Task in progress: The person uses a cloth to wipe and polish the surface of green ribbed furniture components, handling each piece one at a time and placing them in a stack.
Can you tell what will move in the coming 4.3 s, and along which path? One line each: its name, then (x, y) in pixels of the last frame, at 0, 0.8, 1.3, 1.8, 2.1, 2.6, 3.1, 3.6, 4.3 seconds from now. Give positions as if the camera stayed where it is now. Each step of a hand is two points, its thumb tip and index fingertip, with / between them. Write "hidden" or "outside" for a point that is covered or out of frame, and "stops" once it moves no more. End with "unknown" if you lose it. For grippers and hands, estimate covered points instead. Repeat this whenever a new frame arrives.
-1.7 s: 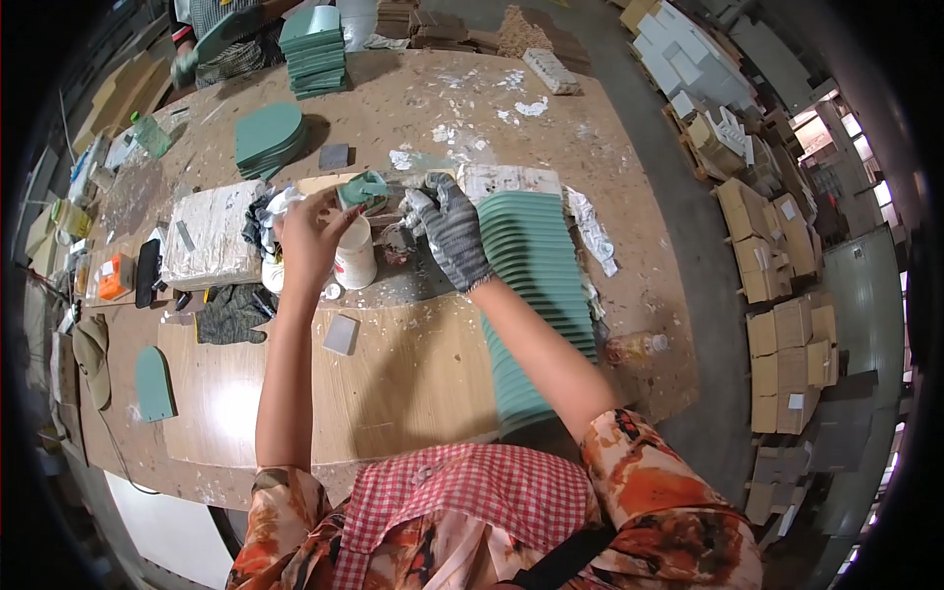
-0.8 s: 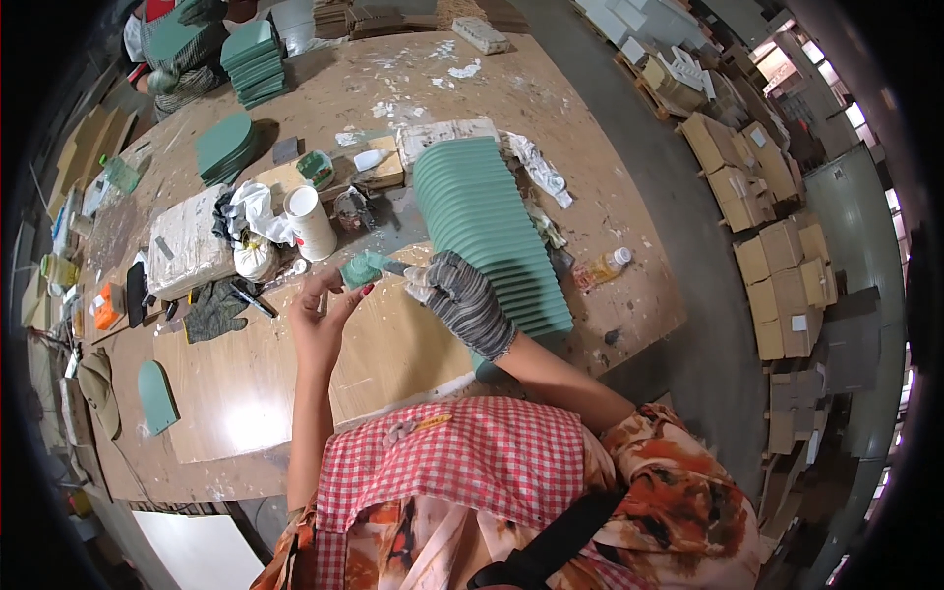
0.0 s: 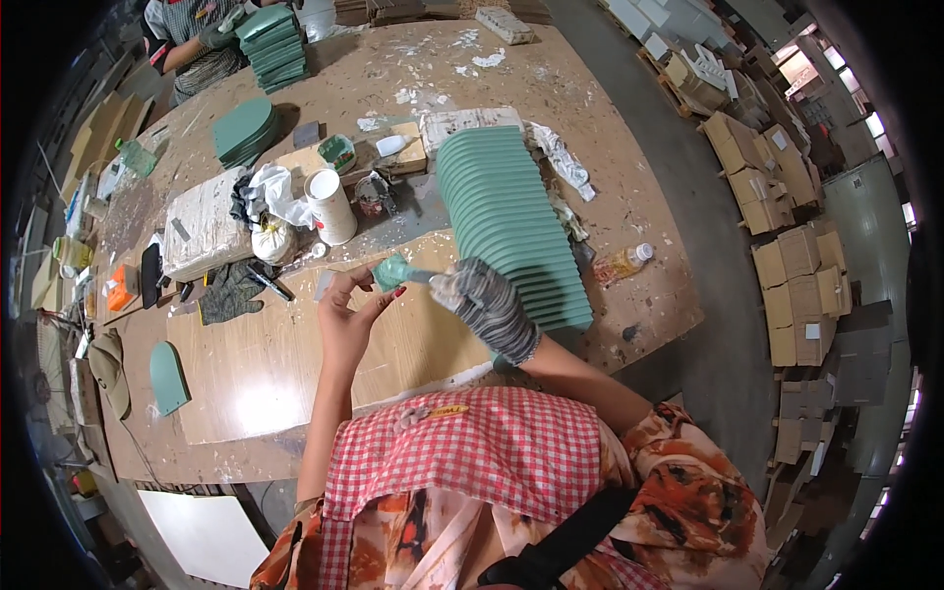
small grey pad coated with green putty: (389, 273) (401, 281) (397, 282) (397, 284) (395, 283) (390, 300) (390, 329) (399, 312) (397, 308)
thin metal putty blade: (419, 274) (437, 272) (421, 282) (425, 284) (425, 287) hidden hidden hidden (412, 165)
left hand: (393, 297)/(378, 269) (406, 303)/(388, 282) (401, 303)/(384, 291) (401, 304)/(385, 287) (399, 305)/(384, 287) (392, 318)/(377, 304) (394, 351)/(377, 323) (401, 335)/(387, 311) (402, 327)/(390, 303)
right hand: (444, 295)/(443, 290) (452, 274)/(449, 279) (431, 278)/(437, 285) (442, 305)/(447, 303) (440, 306)/(442, 303) (443, 216)/(444, 211) (427, 170)/(427, 168) (405, 157)/(413, 163) (426, 157)/(427, 160)

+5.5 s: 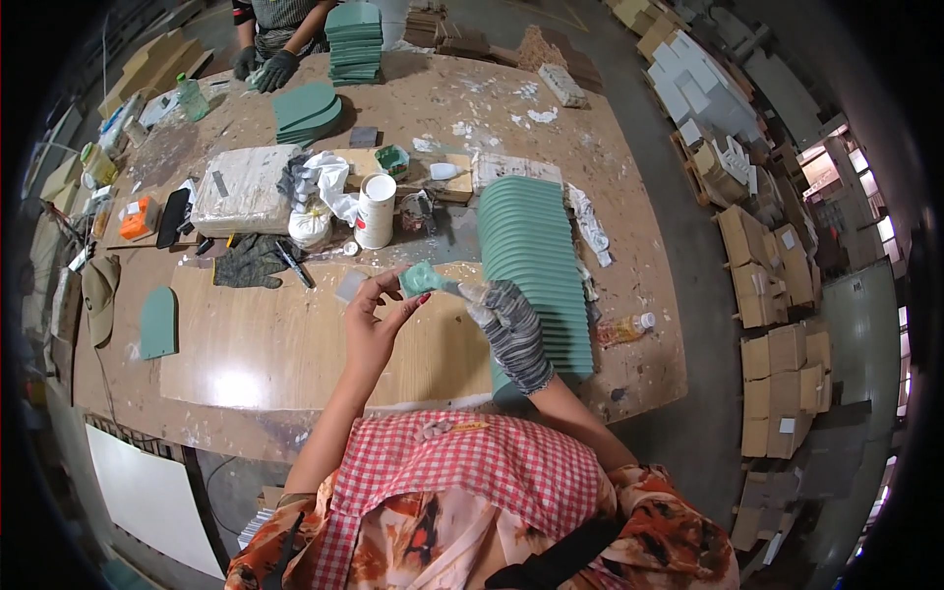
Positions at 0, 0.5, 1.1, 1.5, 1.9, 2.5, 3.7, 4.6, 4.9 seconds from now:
small grey pad coated with green putty: (417, 280) (417, 291) (421, 294) (426, 302) (423, 301) (420, 300) (424, 306) (415, 310) (413, 305)
thin metal putty blade: (448, 286) (444, 297) (467, 287) (451, 310) (452, 294) (452, 301) (454, 312) (435, 304) (442, 240)
left hand: (420, 302)/(405, 275) (419, 315)/(405, 296) (424, 316)/(407, 298) (430, 323)/(413, 306) (427, 322)/(412, 307) (420, 321)/(406, 304) (421, 326)/(411, 304) (420, 324)/(403, 314) (418, 317)/(404, 313)
right hand: (473, 308)/(469, 294) (473, 315)/(463, 301) (492, 298)/(482, 286) (475, 306)/(462, 304) (469, 295)/(457, 295) (471, 304)/(459, 304) (477, 310)/(461, 305) (452, 306)/(441, 303) (463, 251)/(456, 244)

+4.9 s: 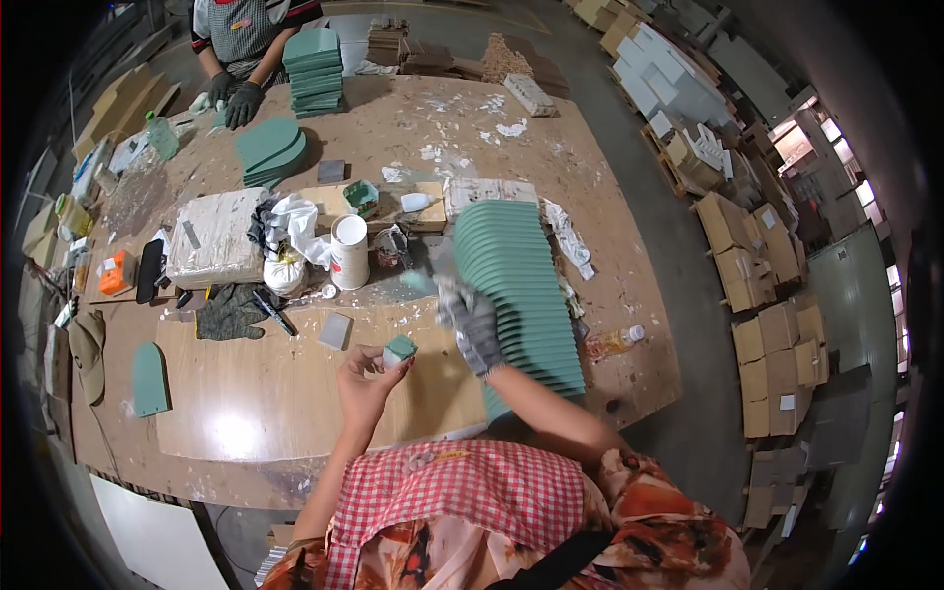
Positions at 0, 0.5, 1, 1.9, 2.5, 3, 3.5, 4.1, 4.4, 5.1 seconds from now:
small grey pad coated with green putty: (398, 351) (391, 347) (390, 334) (615, 281) hidden hidden (605, 315) (570, 347) (568, 344) (557, 362)
thin metal putty blade: (422, 283) (374, 193) (365, 199) stops
left hand: (405, 363)/(390, 360) (392, 359)/(381, 358) (384, 353)/(377, 338) (438, 400)/(434, 381) (460, 393)/(454, 378) (458, 396)/(451, 381) (509, 414)/(456, 362) stops
right hand: (443, 291)/(436, 284) (380, 202)/(380, 187) (425, 327)/(435, 291) (624, 291)/(608, 281) (563, 253)/(571, 243) (589, 258)/(584, 248) (621, 323)/(606, 310) (581, 345)/(567, 337) (577, 346)/(566, 339) (551, 374)/(559, 352)

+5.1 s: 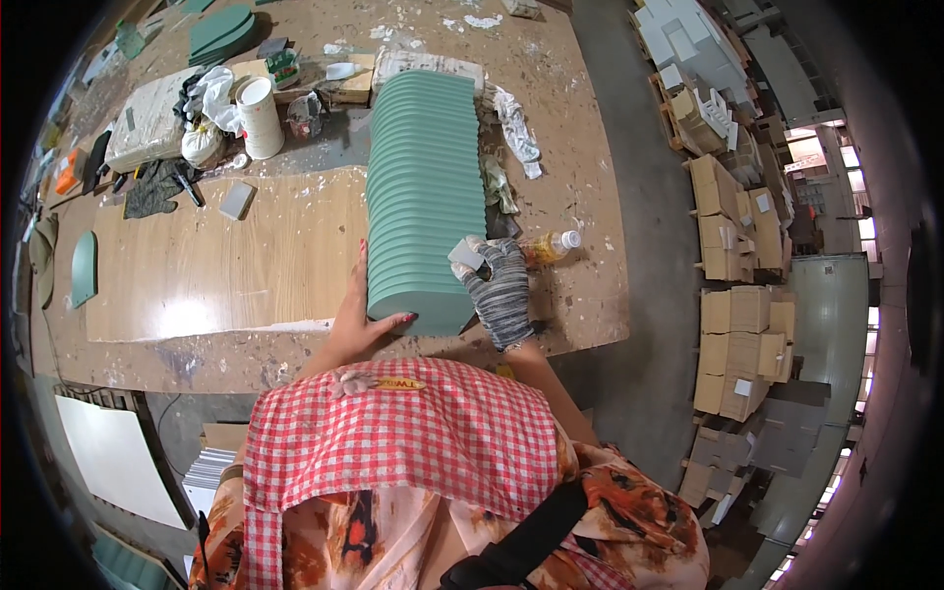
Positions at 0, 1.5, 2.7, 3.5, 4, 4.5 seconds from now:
small grey pad coated with green putty: (468, 255) (487, 257) (422, 239) (456, 243) (497, 241) (436, 231)
right hand: (458, 268)/(472, 243) (477, 268)/(492, 247) (415, 254)/(423, 230) (447, 255)/(460, 234) (488, 252)/(503, 235) (428, 242)/(438, 221)

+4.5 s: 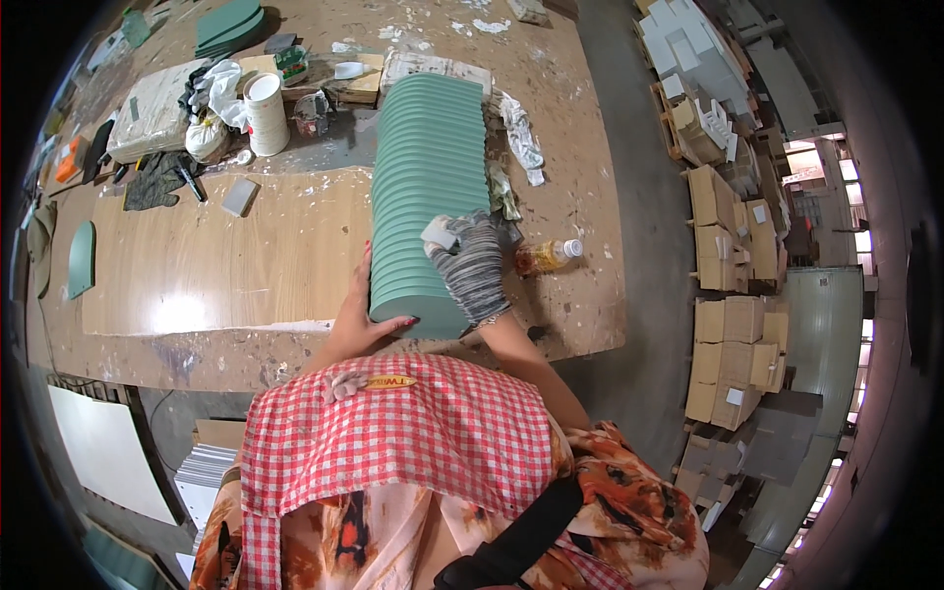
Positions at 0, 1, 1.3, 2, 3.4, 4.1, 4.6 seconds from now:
small grey pad coated with green putty: (440, 235) (498, 246) (488, 234) (384, 232) (439, 215) (415, 212) (502, 228)
right hand: (431, 245)/(441, 225) (487, 257)/(501, 241) (478, 241)/(498, 231) (382, 239)/(389, 215) (431, 226)/(444, 207) (407, 226)/(416, 204) (493, 239)/(515, 220)

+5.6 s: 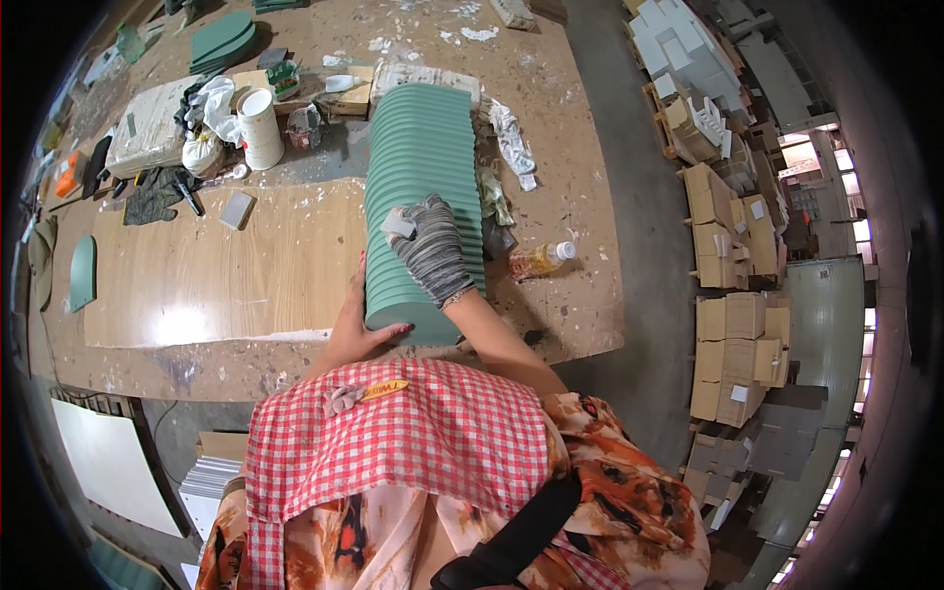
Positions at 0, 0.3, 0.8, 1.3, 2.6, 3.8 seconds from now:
small grey pad coated with green putty: (398, 224) (463, 230) (497, 235) (407, 223) (418, 215) (493, 217)
right hand: (394, 238)/(403, 214) (454, 240)/(465, 225) (485, 245)/(502, 230) (400, 237)/(406, 214) (411, 227)/(420, 206) (479, 225)/(494, 214)

